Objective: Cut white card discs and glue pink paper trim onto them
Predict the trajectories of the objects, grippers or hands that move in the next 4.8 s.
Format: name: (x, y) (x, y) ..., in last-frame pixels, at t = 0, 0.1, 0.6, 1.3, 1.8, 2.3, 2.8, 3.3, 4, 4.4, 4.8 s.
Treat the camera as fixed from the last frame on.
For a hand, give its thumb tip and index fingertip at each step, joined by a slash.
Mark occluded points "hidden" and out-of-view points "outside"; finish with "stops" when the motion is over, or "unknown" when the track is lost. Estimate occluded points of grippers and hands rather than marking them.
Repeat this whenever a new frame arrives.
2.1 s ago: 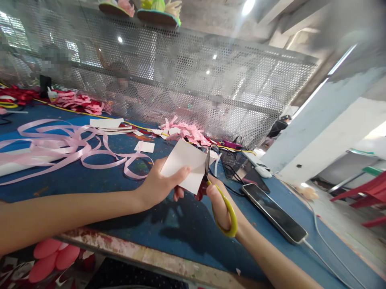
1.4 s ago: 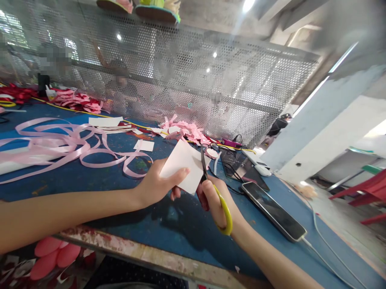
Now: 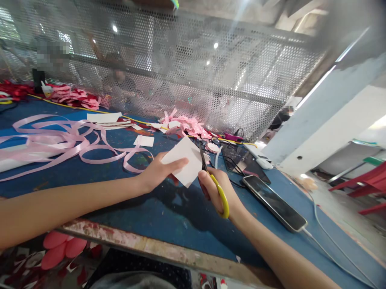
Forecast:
scissors with red and yellow handles: (209, 176) (208, 173) (205, 174) (206, 176) (206, 177) (207, 176) (209, 175) (207, 168) (212, 173) (212, 173) (210, 176)
white card for a disc: (183, 161) (183, 159) (182, 160) (180, 159) (180, 161) (180, 160) (181, 162) (177, 152) (178, 156) (183, 165) (182, 167)
left hand: (189, 158)/(186, 163) (186, 157)/(187, 160) (189, 166)/(186, 169) (189, 166)/(182, 170) (189, 169)/(181, 175) (188, 167)/(180, 173) (189, 165)/(187, 164) (189, 157)/(183, 160) (188, 158)/(187, 160) (191, 170)/(193, 170) (191, 171)/(193, 170)
right hand: (197, 168)/(206, 186) (197, 167)/(204, 184) (193, 171)/(201, 183) (198, 174)/(200, 184) (194, 173)/(202, 186) (193, 171)/(207, 186) (193, 174)/(200, 188) (198, 170)/(198, 178) (194, 170)/(211, 184) (199, 173)/(200, 181) (193, 174)/(200, 179)

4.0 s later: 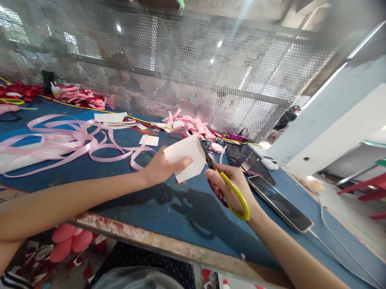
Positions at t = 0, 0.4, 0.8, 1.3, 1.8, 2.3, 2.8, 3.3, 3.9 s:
scissors with red and yellow handles: (218, 174) (218, 174) (216, 177) (216, 175) (212, 181) (213, 180) (212, 178) (209, 181) (210, 181)
white card for a disc: (185, 157) (190, 166) (189, 168) (186, 164) (186, 160) (186, 163) (186, 162) (185, 167) (186, 162)
left hand: (195, 159)/(194, 161) (198, 171)/(200, 171) (198, 172)/(199, 171) (193, 168)/(191, 165) (195, 160)/(191, 164) (195, 164)/(191, 167) (194, 164)/(190, 167) (193, 169)/(191, 172) (199, 166)/(196, 170)
right hand: (201, 171)/(217, 185) (206, 174)/(207, 182) (200, 175)/(206, 180) (198, 176)/(215, 183) (199, 177)/(203, 182) (200, 180)/(208, 186) (197, 176)/(210, 187) (194, 179)/(205, 187) (199, 175)/(198, 185)

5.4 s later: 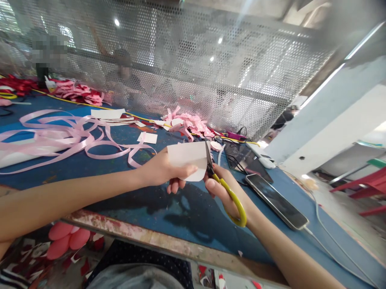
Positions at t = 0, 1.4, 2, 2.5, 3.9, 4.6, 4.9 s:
left hand: (198, 170)/(193, 175) (196, 170)/(191, 173) (201, 166)/(193, 178) (202, 166)/(192, 179) (199, 157)/(189, 169) (193, 157)/(180, 169) (194, 165)/(184, 175)

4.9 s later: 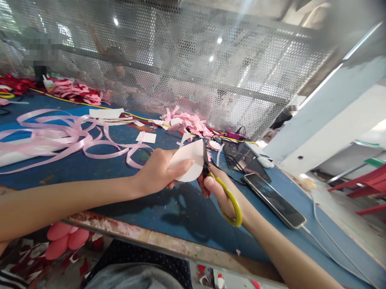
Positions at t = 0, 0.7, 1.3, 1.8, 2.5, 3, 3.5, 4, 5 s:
scissors with red and yellow handles: hidden (213, 176) (214, 177) (210, 180) (207, 186) (204, 188) (203, 188) (208, 168) (192, 181)
white card for a disc: (186, 161) (186, 158) (185, 163) (183, 170) (179, 178) (174, 183) (173, 183) (170, 171) (174, 169)
left hand: (192, 164)/(181, 175) (193, 165)/(178, 170) (191, 170)/(177, 173) (188, 173)/(178, 179) (184, 185)/(169, 185) (179, 189)/(163, 188) (176, 190)/(163, 187) (167, 182)/(162, 170) (185, 187)/(180, 189)

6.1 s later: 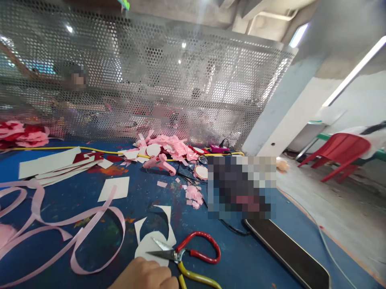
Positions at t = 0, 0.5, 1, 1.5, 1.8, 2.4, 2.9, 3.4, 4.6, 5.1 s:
scissors with red and yellow handles: (182, 258) (182, 258) (182, 258) (177, 232) (188, 226) (183, 198) (175, 204) (164, 222) (197, 189) (186, 198)
white card for a disc: (151, 251) (151, 251) (151, 251) (151, 251) (158, 237) (161, 231) (160, 228) (153, 220) stops
white card offcut with a round gap: (156, 225) (156, 225) (156, 225) (156, 225) (166, 216) (170, 202) (162, 195) (139, 218) hidden hidden

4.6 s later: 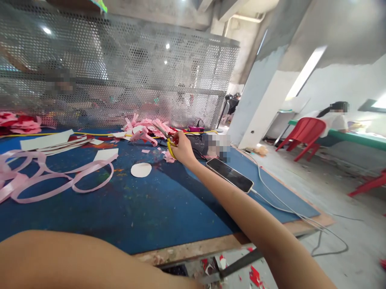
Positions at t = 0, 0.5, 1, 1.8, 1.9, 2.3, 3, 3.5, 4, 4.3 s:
scissors with red and yellow handles: (169, 140) (160, 144) (133, 155) (136, 164) (135, 166) (135, 169) stops
right hand: (171, 144)/(174, 139) (158, 148)/(167, 140) (139, 164)/(133, 158) (139, 158)/(139, 159) (138, 159)/(136, 161) (140, 157)/(143, 165) (140, 163)/(138, 163) (146, 163)/(141, 162) (149, 166)/(151, 174) (138, 175)/(144, 173)

